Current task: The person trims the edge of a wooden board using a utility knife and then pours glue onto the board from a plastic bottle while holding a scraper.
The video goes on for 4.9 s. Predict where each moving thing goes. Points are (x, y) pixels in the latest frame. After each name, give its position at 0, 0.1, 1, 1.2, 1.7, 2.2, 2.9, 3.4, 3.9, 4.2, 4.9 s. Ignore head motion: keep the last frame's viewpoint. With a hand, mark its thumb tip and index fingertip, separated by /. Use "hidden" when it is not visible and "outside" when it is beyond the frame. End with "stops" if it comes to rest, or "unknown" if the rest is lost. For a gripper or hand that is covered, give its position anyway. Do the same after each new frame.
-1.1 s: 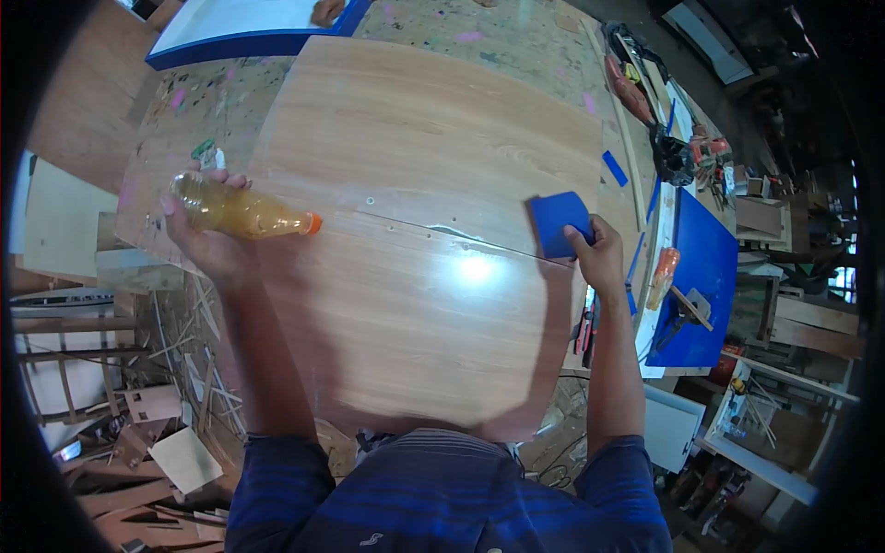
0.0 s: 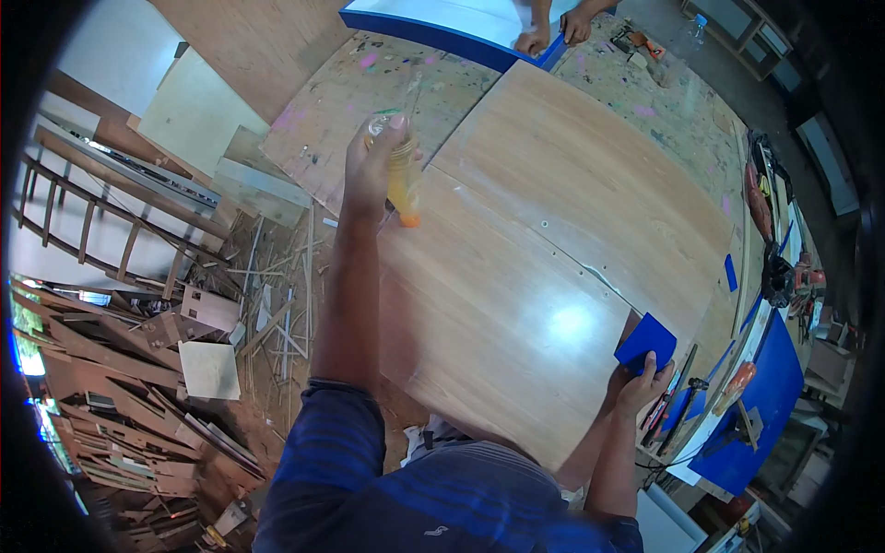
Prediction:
plastic glue bottle with orange cap: (397, 166) (392, 158) (398, 141) (395, 140) (392, 143) (366, 160) (307, 235) (275, 295) (257, 323) (246, 349) (223, 390)
left hand: (384, 117)/(399, 121) (375, 112)/(392, 115) (355, 109)/(386, 110) (347, 110)/(385, 110) (349, 109)/(389, 116) (315, 131)/(357, 131) (253, 212)/(294, 205) (216, 273)/(259, 263) (209, 322)/(237, 294) (191, 347)/(228, 320) (160, 395)/(198, 365)

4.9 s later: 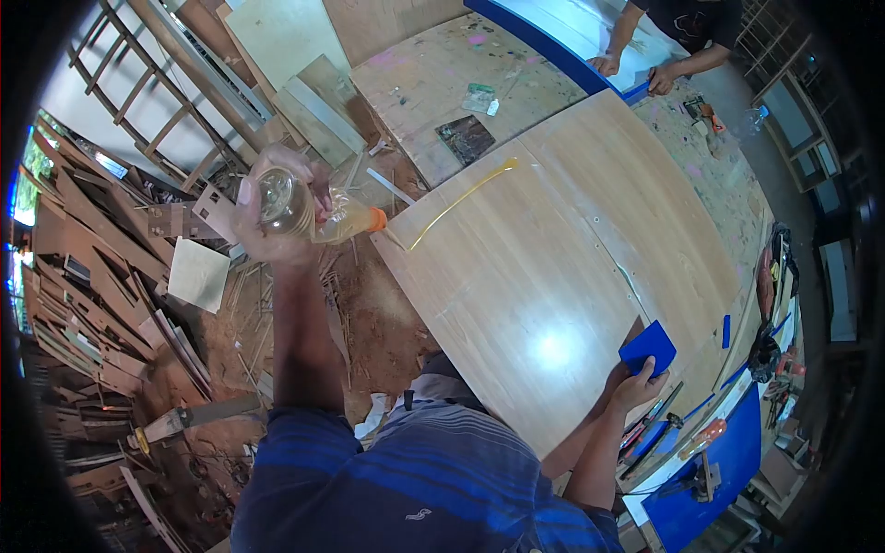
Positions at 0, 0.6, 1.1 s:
plastic glue bottle with orange cap: (312, 210) (350, 185) (461, 105)
left hand: (232, 186)/(299, 174) (252, 134)/(331, 141) (395, 31)/(454, 66)

